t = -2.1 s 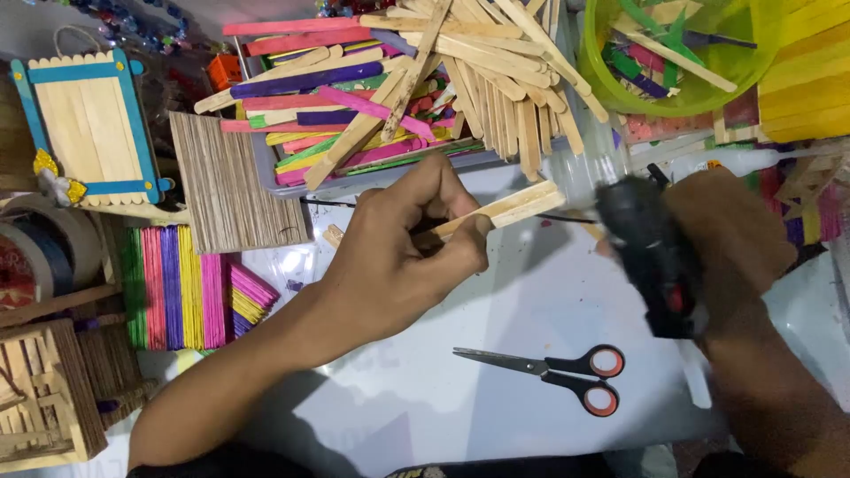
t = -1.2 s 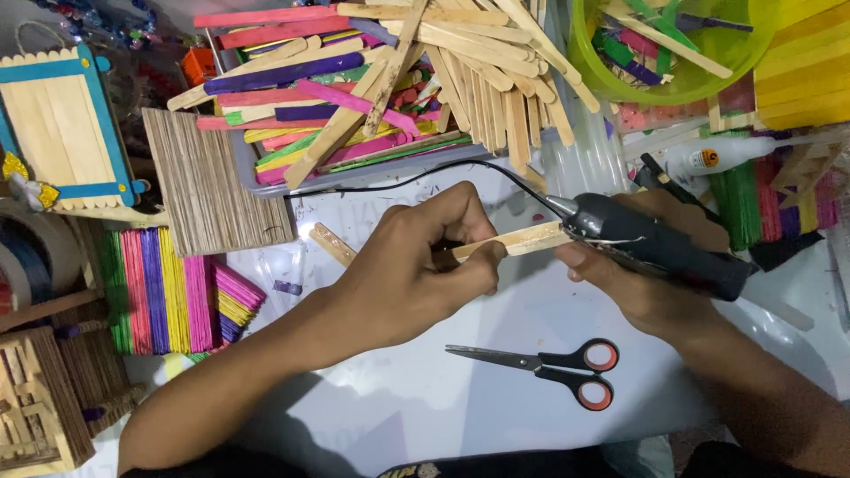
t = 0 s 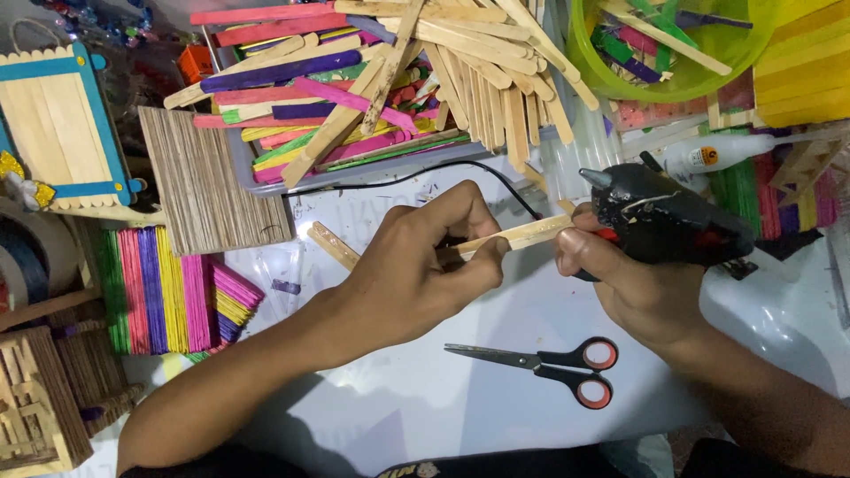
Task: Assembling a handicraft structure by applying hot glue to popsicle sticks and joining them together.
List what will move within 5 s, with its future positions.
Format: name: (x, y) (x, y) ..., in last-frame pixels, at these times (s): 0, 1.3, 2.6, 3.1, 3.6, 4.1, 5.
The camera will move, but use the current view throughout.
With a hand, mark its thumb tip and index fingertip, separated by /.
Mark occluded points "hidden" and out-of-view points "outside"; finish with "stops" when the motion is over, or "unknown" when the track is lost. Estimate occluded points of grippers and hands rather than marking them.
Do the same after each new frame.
pair of plain popsicle sticks: (513, 238) (514, 237) (513, 226) (515, 218) (529, 211) (543, 208) (524, 168)
black hot glue gun: (667, 219) (667, 221) (660, 211) (668, 206) (696, 185) (724, 173) (717, 218)
left hand: (498, 257)/(478, 255) (497, 255)/(477, 253) (498, 243)/(494, 243) (493, 233)/(497, 235) (495, 237)/(495, 250) (501, 252)/(497, 261) (486, 234)/(482, 253)
right hand: (568, 236)/(569, 234) (568, 238)/(565, 245) (567, 220)/(560, 255) (573, 212)/(566, 244) (599, 194)/(604, 211) (612, 183)/(631, 176) (635, 243)/(608, 232)

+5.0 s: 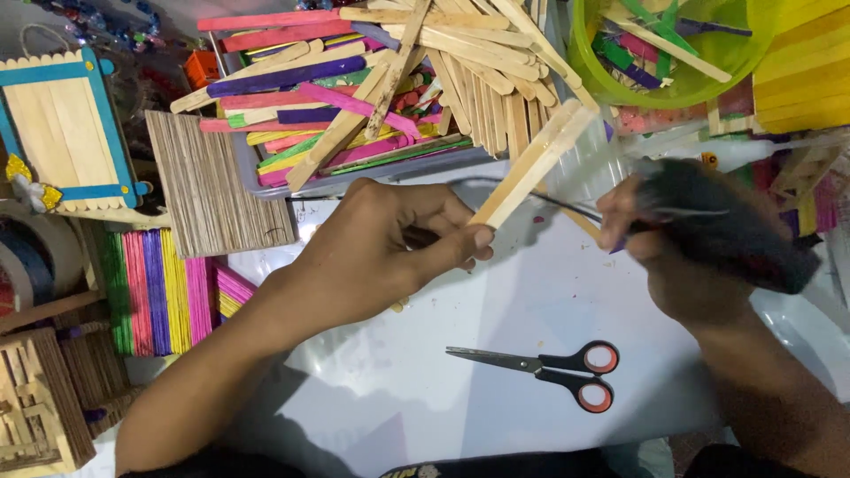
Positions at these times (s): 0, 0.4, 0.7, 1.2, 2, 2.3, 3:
pair of plain popsicle sticks: (526, 173) (521, 171) (525, 181) (512, 159) (529, 197) (528, 199) (516, 179)
black hot glue gun: (717, 223) (640, 240) (627, 241) (685, 210) (686, 205) (702, 208) (701, 156)
left hand: (488, 238)/(484, 257) (490, 240)/(483, 256) (492, 252)/(483, 265) (480, 231)/(477, 242) (499, 253)/(490, 268) (499, 256)/(490, 270) (486, 240)/(477, 264)
right hand: (636, 248)/(609, 236) (598, 281)/(592, 245) (583, 279)/(590, 229) (644, 256)/(637, 196) (701, 230)/(787, 190) (737, 230)/(796, 191) (751, 204)/(724, 184)

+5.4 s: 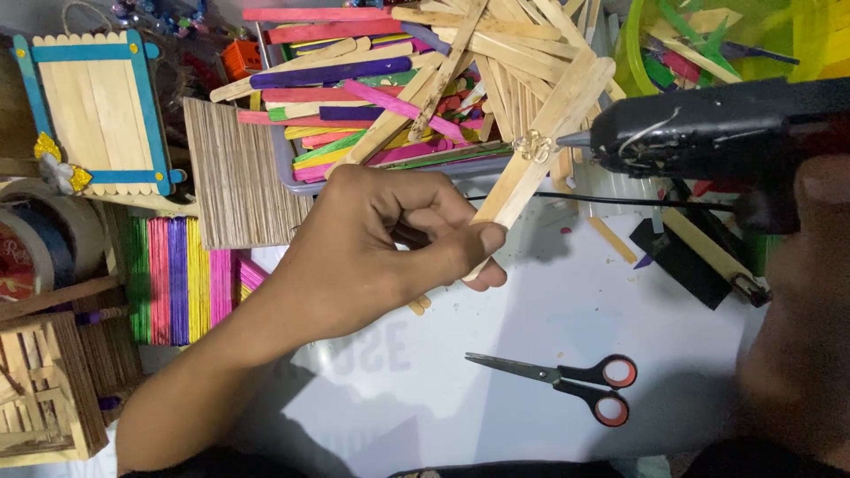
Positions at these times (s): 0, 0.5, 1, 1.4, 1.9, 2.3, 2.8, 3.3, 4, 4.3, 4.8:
pair of plain popsicle sticks: (531, 162) (531, 160) (529, 148) (548, 160) (558, 174) (563, 185) (567, 183) (561, 197) (562, 197) (563, 197) (555, 198)
black hot glue gun: hidden hidden (787, 63) (691, 203) (719, 259) (665, 249) (628, 269) (621, 263) (616, 270) (620, 273) (650, 266)
left hand: (498, 240)/(471, 272) (495, 241)/(464, 270) (494, 226)/(469, 249) (507, 241)/(493, 260) (503, 253)/(491, 276) (505, 266)/(496, 281) (510, 264)/(503, 273) (508, 271)/(502, 277) (508, 273)/(505, 275) (507, 276)/(501, 279) (495, 267)/(485, 279)

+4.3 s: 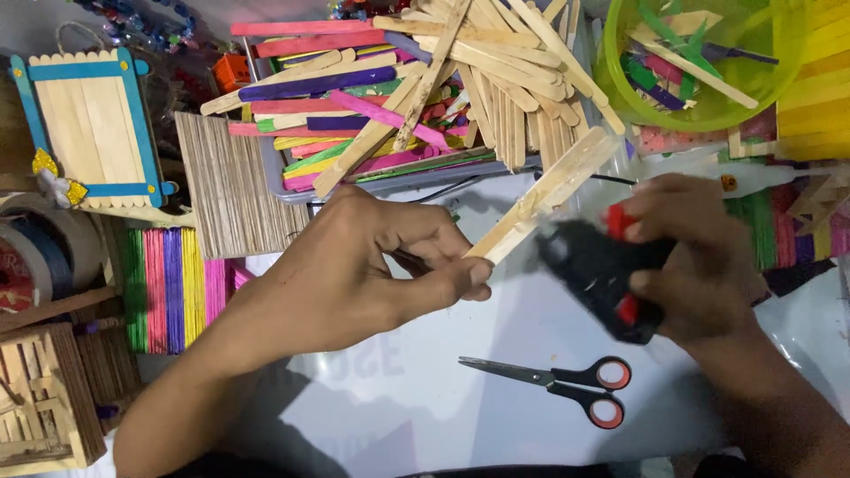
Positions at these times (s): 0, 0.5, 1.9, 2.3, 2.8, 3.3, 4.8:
pair of plain popsicle sticks: (538, 202) (531, 203) (570, 217) (568, 221) (544, 184) (471, 104) (492, 130)
black hot glue gun: (604, 275) (633, 268) (743, 223) (722, 215) (736, 213) (709, 202) (639, 240)
left hand: (485, 281)/(481, 284) (474, 273)/(465, 284) (521, 280)/(510, 286) (519, 280)/(508, 286) (492, 258)/(487, 263) (431, 207)/(422, 221) (450, 227)/(450, 231)
right hand: (642, 269)/(639, 264) (678, 264)/(680, 263) (601, 218)/(625, 219) (591, 212)/(608, 222) (603, 211)/(600, 225) (591, 221)/(620, 221) (583, 255)/(633, 220)

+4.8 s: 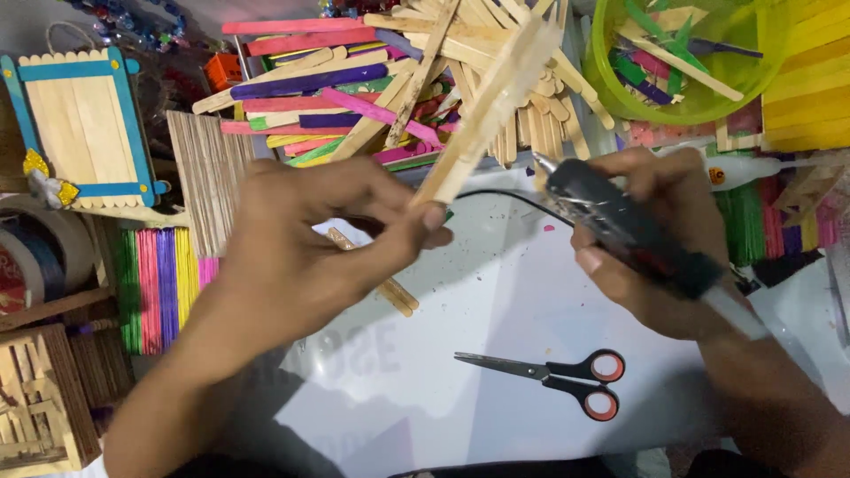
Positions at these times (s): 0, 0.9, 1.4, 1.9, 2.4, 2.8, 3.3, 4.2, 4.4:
pair of plain popsicle sticks: (482, 122) (522, 174) (528, 181) (530, 182) (534, 183) (534, 188) stops
black hot glue gun: (630, 231) (594, 258) (591, 259) (596, 263) (591, 273) (604, 249) (631, 236) (611, 249) (587, 263)
left hand: (442, 218)/(443, 223) (480, 251)/(469, 267) (482, 255)/(476, 267) stops
right hand: (575, 247)/(623, 211) (605, 297)/(623, 222) (599, 266)/(619, 231) (621, 235)/(621, 232) (608, 251)/(619, 241) (625, 235)/(629, 225) (653, 209)/(656, 201) (617, 225)/(640, 224) (606, 236)/(630, 236)

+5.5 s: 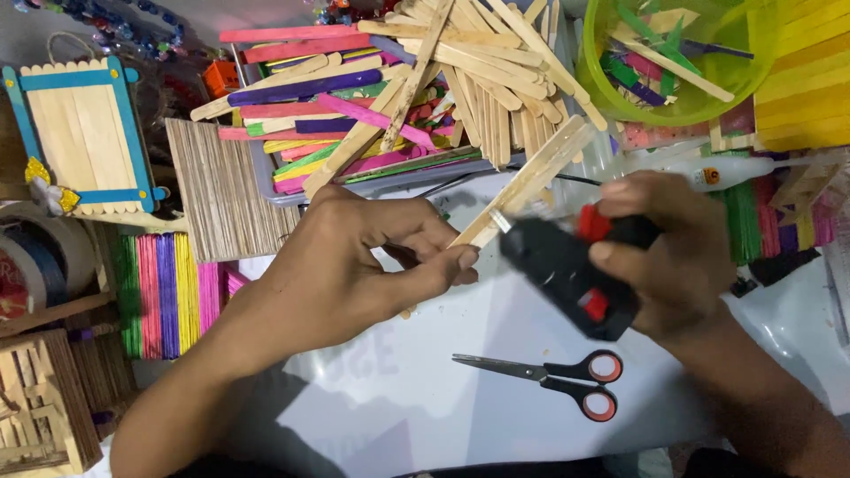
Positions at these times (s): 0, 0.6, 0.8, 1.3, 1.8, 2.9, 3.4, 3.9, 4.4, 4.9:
pair of plain popsicle sticks: (519, 190) (518, 185) (518, 188) (527, 189) (525, 195) (521, 192) (526, 191) (535, 183) (541, 158) (542, 162)
black hot glue gun: (571, 272) (578, 269) (575, 273) (572, 286) (566, 281) (552, 284) (569, 284) (567, 284) (592, 254) (586, 254)
left hand: (471, 263)/(469, 269) (471, 262)/(463, 272) (471, 266)/(468, 271) (466, 268)/(475, 267) (468, 270)/(476, 267) (465, 270)/(471, 268) (465, 268)/(465, 276) (467, 257)/(478, 253) (466, 253)/(468, 251) (469, 254)/(470, 257)
right hand: (581, 242)/(603, 244) (596, 240)/(608, 244) (605, 239)/(613, 249) (603, 260)/(608, 250) (598, 256)/(613, 232) (581, 248)/(587, 257) (602, 251)/(605, 268) (594, 256)/(596, 270) (631, 237)/(626, 243) (616, 237)/(615, 253)

